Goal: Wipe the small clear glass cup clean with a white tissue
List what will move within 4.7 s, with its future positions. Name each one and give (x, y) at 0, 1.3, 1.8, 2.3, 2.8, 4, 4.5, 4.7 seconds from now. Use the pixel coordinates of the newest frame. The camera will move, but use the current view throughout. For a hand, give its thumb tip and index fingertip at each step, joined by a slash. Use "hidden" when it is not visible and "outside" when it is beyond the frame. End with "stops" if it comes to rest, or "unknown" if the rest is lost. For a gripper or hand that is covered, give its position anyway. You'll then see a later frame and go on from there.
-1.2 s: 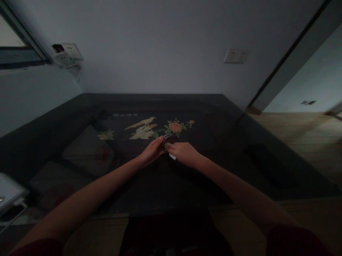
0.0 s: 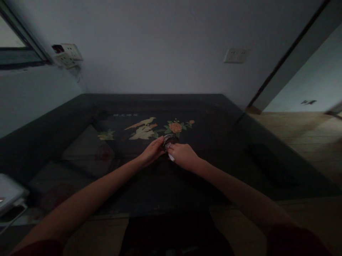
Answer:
white tissue: (171, 156) (169, 148) (179, 145) (170, 152) (174, 151) (172, 149) (172, 151) (170, 152)
right hand: (170, 155)/(167, 152) (160, 156)/(160, 143) (172, 152)/(170, 152) (163, 148)/(160, 145) (172, 151)/(168, 150) (164, 151)/(164, 144) (169, 156)/(168, 150) (170, 154)/(165, 150)

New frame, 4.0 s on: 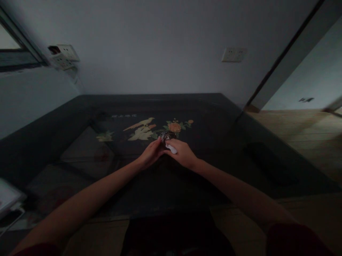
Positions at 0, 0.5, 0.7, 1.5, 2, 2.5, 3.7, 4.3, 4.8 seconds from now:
right hand: (164, 152)/(163, 144) (168, 156)/(167, 151) (169, 154)/(165, 150) (165, 157)/(162, 148) (171, 155)/(165, 150) (165, 161)/(162, 146) (173, 154)/(166, 151) (162, 157)/(159, 147) (172, 153)/(165, 151)

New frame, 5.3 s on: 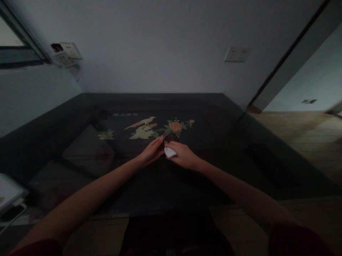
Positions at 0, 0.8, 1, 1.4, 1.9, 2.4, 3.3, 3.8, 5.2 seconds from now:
right hand: (168, 156)/(162, 147) (174, 151)/(167, 149) (174, 152)/(165, 148) (171, 151)/(162, 145) (175, 152)/(168, 151) (170, 149)/(160, 144) (170, 147)/(162, 146) (174, 151)/(169, 151) (172, 152)/(165, 152)

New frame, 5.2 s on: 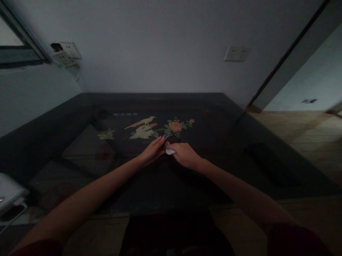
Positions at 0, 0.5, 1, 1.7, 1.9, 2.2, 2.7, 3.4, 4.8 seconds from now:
left hand: (165, 139)/(169, 138) (165, 138)/(169, 138) (165, 139)/(169, 138) (166, 139)/(169, 138) (165, 139)/(169, 138) (165, 138)/(169, 138) (166, 139)/(170, 138) (159, 134)/(168, 137) (161, 139)/(170, 142)
right hand: (172, 151)/(165, 152) (172, 152)/(165, 150) (174, 152)/(166, 150) (174, 152)/(169, 151) (174, 152)/(170, 151) (172, 150)/(161, 145) (175, 152)/(167, 152) (164, 160)/(161, 147) (163, 159)/(165, 154)

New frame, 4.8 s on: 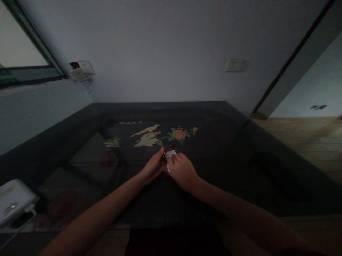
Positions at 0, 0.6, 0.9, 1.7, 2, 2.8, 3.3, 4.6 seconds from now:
small clear glass cup: (170, 156) (171, 155) (171, 155) (171, 156) (170, 155) (169, 159) (164, 166) (163, 166)
white tissue: (170, 157) (169, 157) (169, 163) (169, 164) (169, 161) (169, 164) (168, 171) (168, 176)
left hand: (165, 148)/(173, 151) (165, 147)/(172, 152) (165, 147)/(172, 152) (165, 148)/(171, 152) (164, 148)/(171, 151) (165, 148)/(173, 155) (168, 151)/(168, 162) (167, 153)/(168, 161)
right hand: (166, 167)/(169, 163) (170, 163)/(168, 158) (171, 165)/(167, 163) (169, 164)/(165, 157) (170, 160)/(166, 154) (169, 165)/(165, 159) (166, 170)/(162, 167) (166, 174)/(163, 175)

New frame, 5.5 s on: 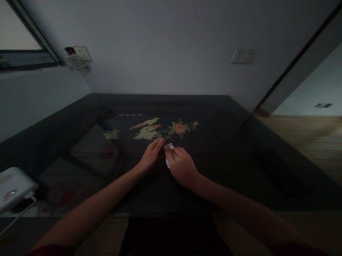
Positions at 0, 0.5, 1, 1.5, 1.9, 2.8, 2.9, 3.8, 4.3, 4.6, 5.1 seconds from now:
small clear glass cup: (170, 148) (170, 147) (171, 146) (169, 141) (170, 144) (170, 144) (170, 144) (169, 145) (169, 144) (170, 145) (170, 147)
right hand: (169, 157)/(165, 153) (167, 157)/(163, 147) (165, 159)/(163, 143) (171, 153)/(167, 144) (164, 158)/(162, 144) (168, 157)/(163, 144) (169, 155)/(163, 143) (169, 156)/(167, 152) (164, 162)/(162, 149) (164, 163)/(163, 148) (168, 165)/(170, 152)

